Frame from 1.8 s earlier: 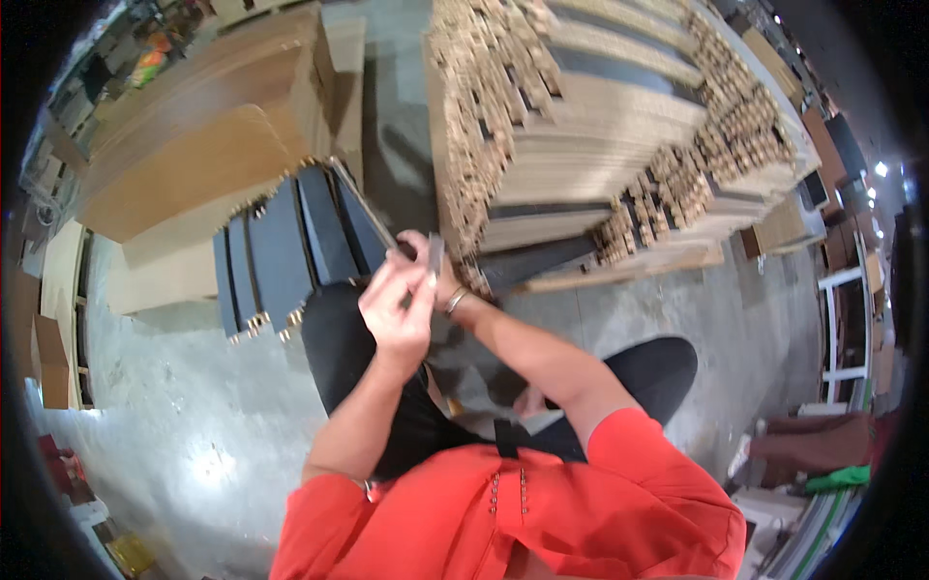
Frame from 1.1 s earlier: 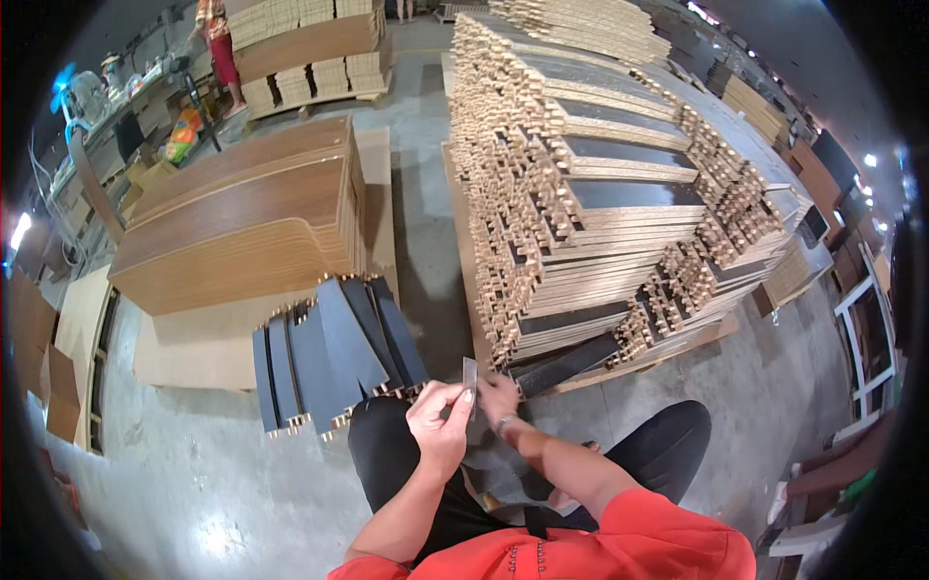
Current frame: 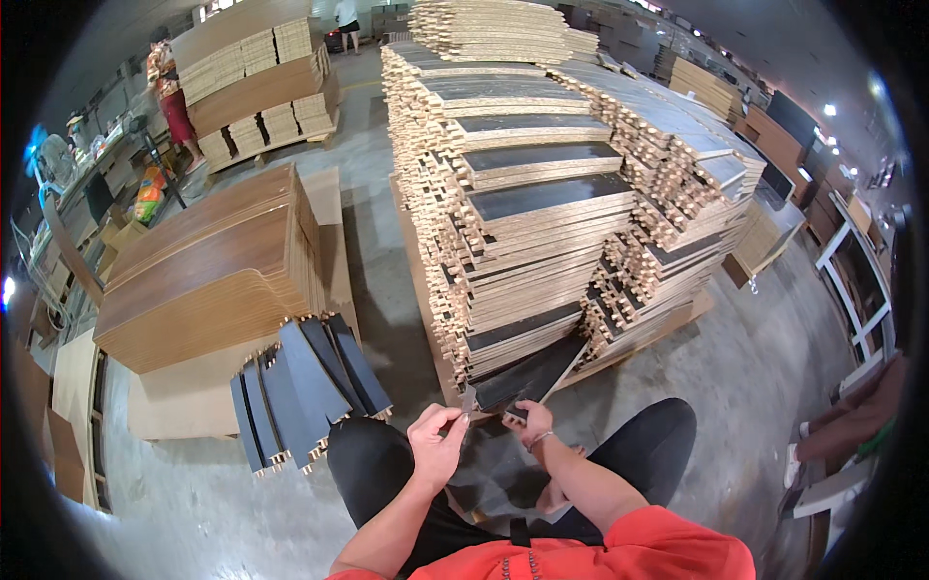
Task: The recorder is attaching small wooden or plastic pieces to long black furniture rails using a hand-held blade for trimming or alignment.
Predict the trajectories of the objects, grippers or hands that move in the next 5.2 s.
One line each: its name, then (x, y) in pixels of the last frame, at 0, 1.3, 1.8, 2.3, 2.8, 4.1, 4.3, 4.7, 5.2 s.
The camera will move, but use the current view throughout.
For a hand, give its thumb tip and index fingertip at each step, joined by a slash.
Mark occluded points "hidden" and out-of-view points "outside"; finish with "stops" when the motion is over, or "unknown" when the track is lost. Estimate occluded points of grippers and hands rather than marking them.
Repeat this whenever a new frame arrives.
small metal blade: (467, 402) hidden hidden hidden hidden hidden hidden (490, 371) hidden
black rail with dowels: (530, 377) (605, 396) (626, 387) (629, 393) (628, 396) (624, 415) (607, 421) (592, 409) (597, 415)
left hand: (463, 418)/(462, 417) (555, 434)/(557, 432) (550, 407)/(549, 406) (532, 387)/(533, 383) (567, 439)/(570, 437) (525, 418)/(527, 414) (526, 404)/(524, 402) (484, 379)/(480, 373) (529, 412)/(528, 413)
right hand: (519, 402)/(519, 404) (594, 418)/(563, 430) (597, 414)/(564, 429) (592, 424)/(560, 436) (607, 416)/(567, 427) (552, 445)/(548, 445) (547, 453)/(543, 454) (537, 459)/(555, 437) (563, 440)/(543, 446)

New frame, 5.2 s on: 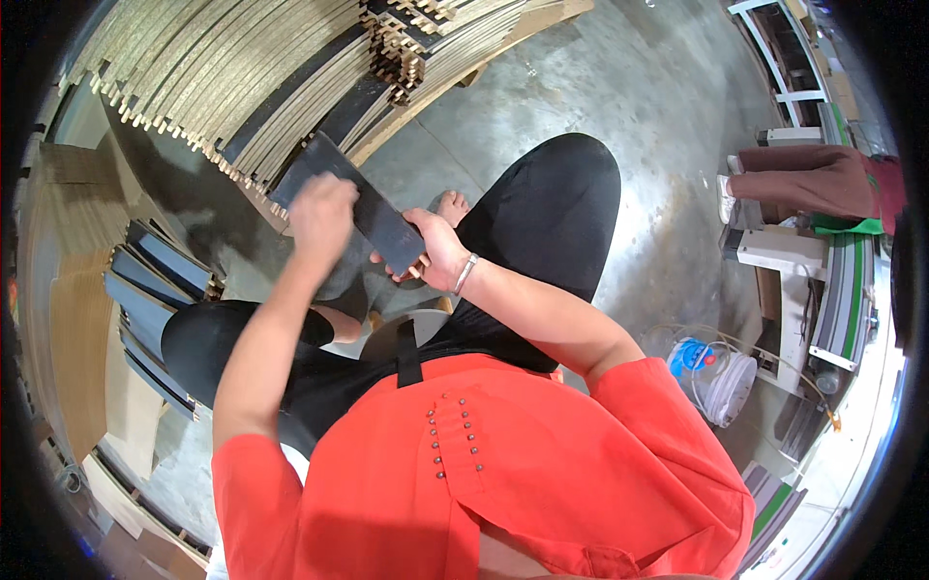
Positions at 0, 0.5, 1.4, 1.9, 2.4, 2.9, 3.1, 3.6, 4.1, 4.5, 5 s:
small metal blade: hidden hidden hidden (267, 246) (161, 310) (155, 313) (163, 303) (180, 283) (236, 233) (267, 215) hidden
black rail with dowels: (367, 207) (367, 193) (371, 191) (198, 327) (71, 389) (87, 426) (87, 426) hidden hidden hidden hidden
black rail with dowels: (332, 132) (332, 132) (332, 132) (332, 132) (332, 132) (332, 132) (332, 132) (334, 144) (338, 157) (335, 148) (367, 200)
left hand: (345, 195)/(345, 196) (317, 150)/(318, 155) (389, 223)/(388, 223) (264, 270)/(257, 269) (172, 329)/(167, 327) (169, 334)/(164, 331) (174, 333)/(171, 331) (193, 303)/(190, 294) (241, 256)/(240, 255) (269, 238)/(266, 237) (360, 213)/(361, 211)
right hand: (405, 213)/(383, 230) (408, 206)/(381, 224) (428, 180)/(407, 203) (318, 250)/(320, 262) (157, 316)/(145, 294) (166, 319)/(162, 300) (233, 275)/(235, 269) (312, 162)/(334, 166) (331, 177)/(332, 181) (328, 165)/(331, 172) (403, 190)/(383, 211)

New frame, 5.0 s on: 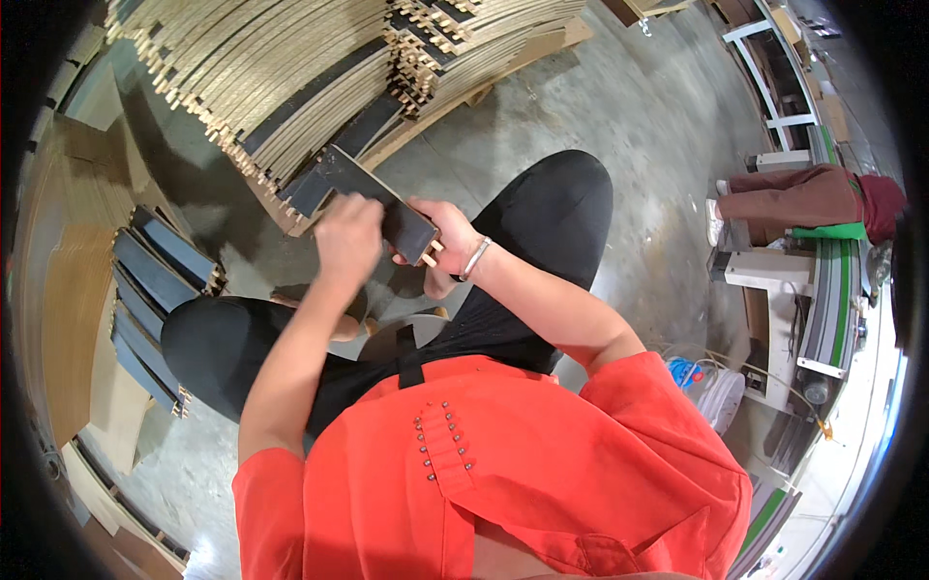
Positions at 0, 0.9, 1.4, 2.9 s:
left hand: (368, 215)/(369, 212) (325, 166)/(327, 170) (392, 209)/(391, 210) (387, 218)/(386, 216)
right hand: (411, 196)/(390, 215) (427, 216)/(410, 229) (453, 188)/(410, 216) (419, 219)/(396, 237)

